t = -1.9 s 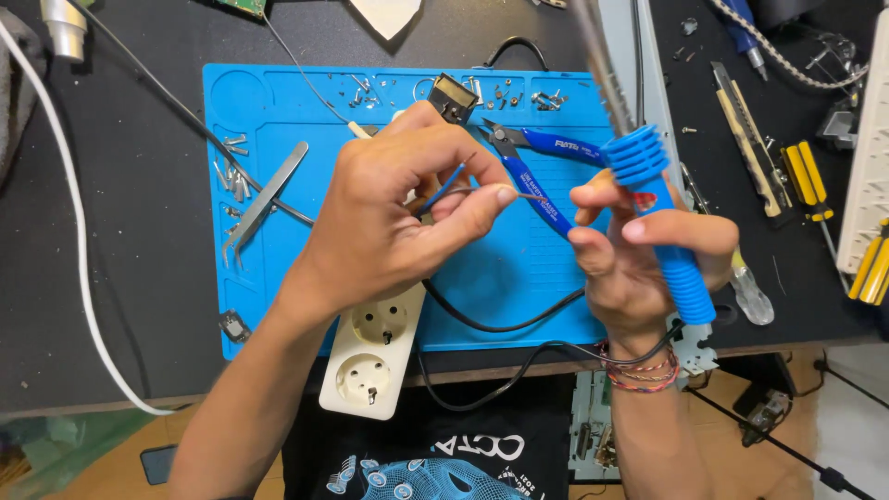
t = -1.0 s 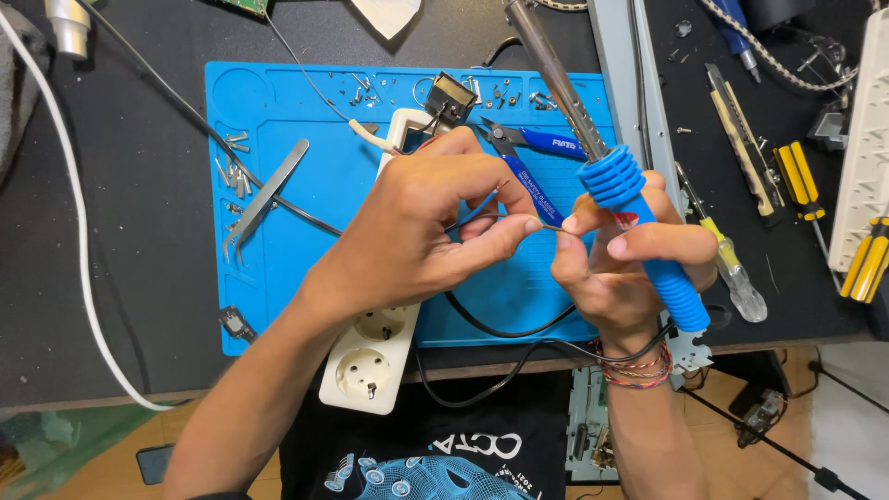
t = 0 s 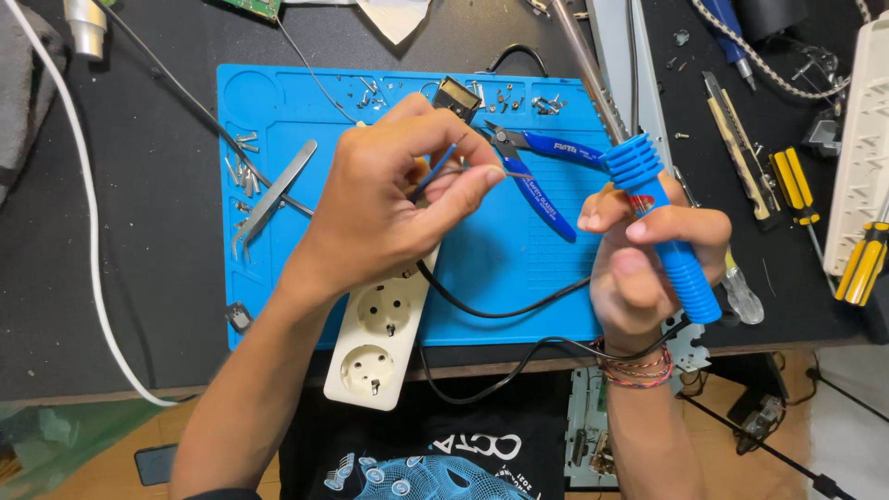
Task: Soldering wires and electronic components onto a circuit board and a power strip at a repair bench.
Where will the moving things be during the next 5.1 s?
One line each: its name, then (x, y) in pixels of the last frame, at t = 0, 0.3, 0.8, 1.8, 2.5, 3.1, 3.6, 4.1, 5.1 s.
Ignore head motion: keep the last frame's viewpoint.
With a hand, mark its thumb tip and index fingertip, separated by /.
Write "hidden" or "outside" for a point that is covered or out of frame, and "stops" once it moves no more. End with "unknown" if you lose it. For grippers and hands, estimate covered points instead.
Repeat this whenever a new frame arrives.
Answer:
blue-handled soldering iron: (632, 164) (644, 172) (625, 184) (610, 181) stops
black cable with blue and brown wire ends: (426, 275) (403, 257) (398, 248) stops
left hand: (499, 169)/(490, 180) (453, 122)/(441, 138) (432, 108)/(417, 130) (427, 110)/(414, 134) (431, 109)/(413, 130) (433, 110)/(415, 131) stops
right hand: (617, 251)/(647, 231) (692, 227)/(697, 193) (695, 208)/(683, 190) (677, 201)/(671, 183) (670, 208)/(669, 186) (672, 210)/(666, 188) (674, 210)/(668, 188) (671, 208)/(668, 186) (674, 203)/(672, 182)

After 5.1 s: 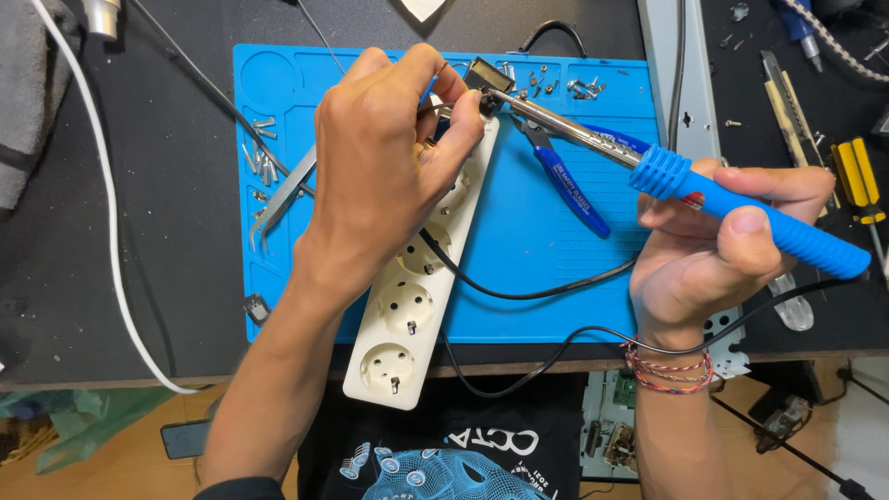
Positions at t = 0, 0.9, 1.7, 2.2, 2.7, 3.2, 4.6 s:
right hand: (741, 203)/(734, 177) (739, 201)/(732, 175) (746, 200)/(730, 171) (751, 200)/(731, 171) (764, 193)/(737, 170) stops

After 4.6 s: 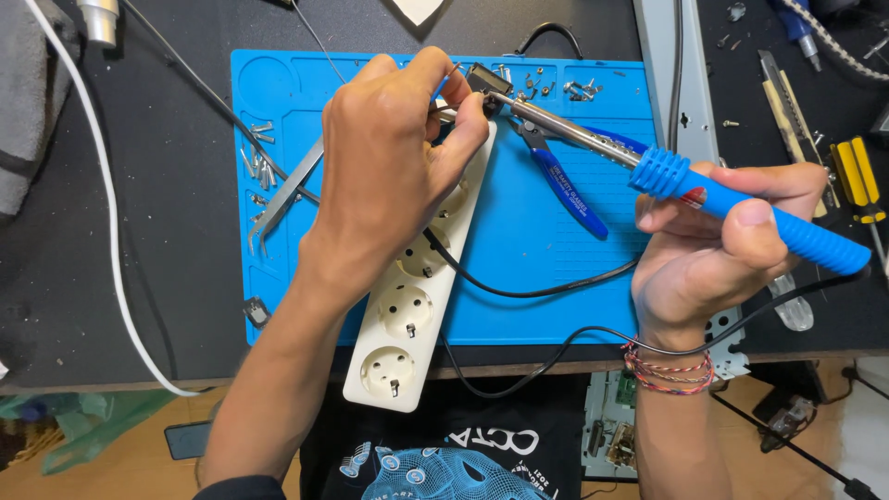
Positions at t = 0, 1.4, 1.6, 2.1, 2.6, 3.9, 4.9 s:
blue-handled soldering iron: (660, 174) (659, 173) (658, 175) (659, 175) (659, 175) (682, 170) (688, 166)
right hand: (751, 195)/(727, 181) (748, 203)/(728, 177) (744, 200)/(725, 179) (744, 206)/(728, 179) (744, 203)/(729, 181) (778, 207)/(752, 174) (786, 205)/(754, 174)

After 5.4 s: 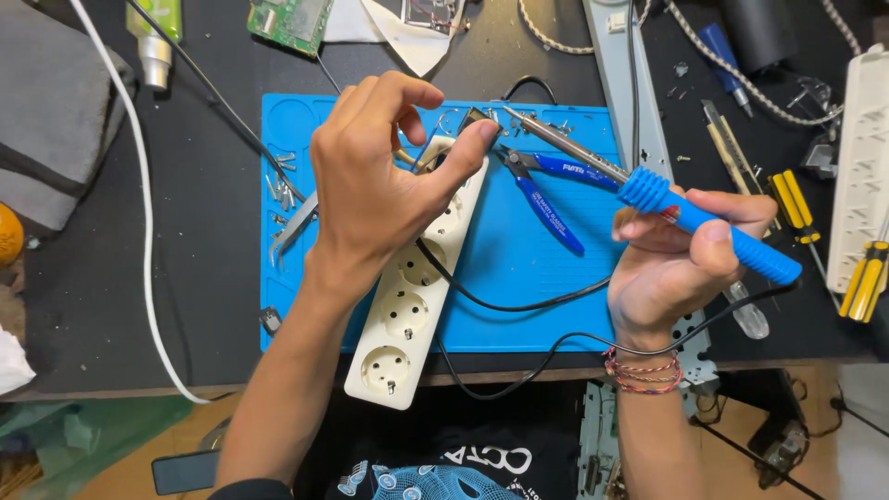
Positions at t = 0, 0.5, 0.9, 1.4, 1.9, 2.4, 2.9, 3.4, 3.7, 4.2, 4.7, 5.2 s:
blue-handled soldering iron: (646, 192) (669, 188) (676, 218) (644, 186) (556, 73) (571, 113) (604, 116) (778, 119) (867, 265) (795, 400) outside outside
green circuit board: (290, 19) (290, 19) (290, 19) (290, 19) (290, 19) outside outside (269, 1) (376, 315) (527, 427) (510, 421) (328, 463)
left hand: (487, 122)/(441, 111) (366, 127)/(359, 128) (318, 152)/(323, 145) outside (238, 72)/(227, 42) (313, 33)/outside outside (318, 118)/outside (379, 335)/(303, 158) (430, 471)/(461, 343) (473, 419)/(451, 368) (323, 443)/(320, 466)
right hand: (715, 221)/(698, 199) (731, 246)/(716, 206) (680, 292)/(673, 255) (626, 274)/(623, 248) (531, 195)/(550, 165) (546, 217)/(566, 197) (569, 219)/(594, 198) (674, 241)/(733, 216) (738, 383)/(818, 368) (644, 441)/(779, 492) outside outside

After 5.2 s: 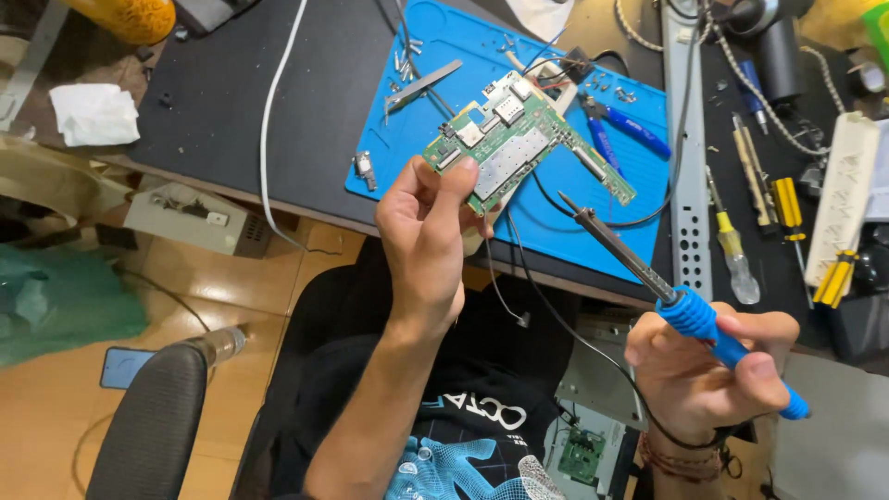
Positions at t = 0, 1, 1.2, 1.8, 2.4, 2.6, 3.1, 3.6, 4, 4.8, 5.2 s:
blue-handled soldering iron: (688, 312) (637, 337) (634, 340) (634, 347) (625, 351) (630, 345) (636, 316) (635, 323) (636, 344) (628, 347) (643, 343)
green circuit board: (503, 142) (457, 199) (454, 200) (436, 210) (426, 215) (423, 216) (420, 219) (424, 219) (424, 220) (412, 224) (409, 226)
left hand: (470, 167)/(446, 203) (449, 210)/(424, 253) (448, 212)/(424, 255) (439, 219)/(411, 261) (434, 221)/(407, 264) (430, 220)/(403, 263) (431, 221)/(399, 266) (430, 221)/(403, 265) (433, 224)/(402, 267) (421, 226)/(394, 269) (421, 229)/(390, 273)
right hand: (752, 353)/(727, 331) (701, 378)/(684, 344) (695, 380)/(680, 347) (619, 357)/(693, 390) (680, 390)/(670, 364) (692, 380)/(685, 365) (698, 332)/(661, 323) (703, 346)/(670, 326) (699, 382)/(692, 358) (684, 385)/(674, 358) (690, 377)/(689, 363)

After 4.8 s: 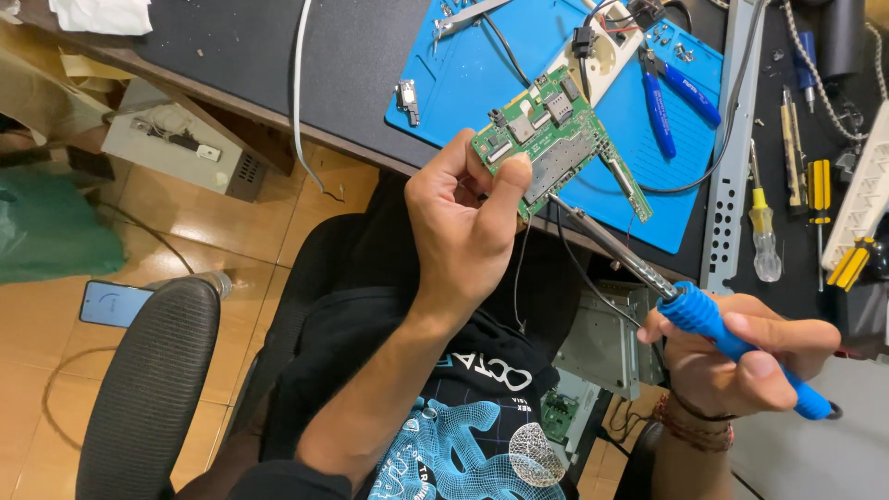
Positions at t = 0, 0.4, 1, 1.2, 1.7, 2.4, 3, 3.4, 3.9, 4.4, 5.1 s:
blue-handled soldering iron: (690, 308) (689, 308) (694, 300) (692, 297) (691, 299) (706, 302) (707, 326) stops
green circuit board: (543, 140) (542, 142) (544, 144) (545, 144) (547, 144) (546, 145) (569, 144) (570, 146) (560, 147) (568, 157) (570, 159)
left hand: (517, 155)/(479, 202) (517, 158)/(475, 205) (522, 159)/(479, 206) (522, 159)/(479, 206) (523, 159)/(482, 204) (521, 160)/(477, 207) (530, 168)/(477, 207) (533, 171)/(481, 212) (531, 172)/(479, 217) (537, 178)/(483, 220) (541, 176)/(484, 220)
right hand: (750, 349)/(743, 322) (738, 344)/(736, 331) (767, 331)/(745, 308) (758, 328)/(736, 301) (752, 329)/(745, 310) (766, 329)/(752, 314) (774, 362)/(756, 341) (770, 365)/(753, 341) (763, 362)/(748, 336) (764, 364)/(752, 344) (783, 382)/(758, 344)

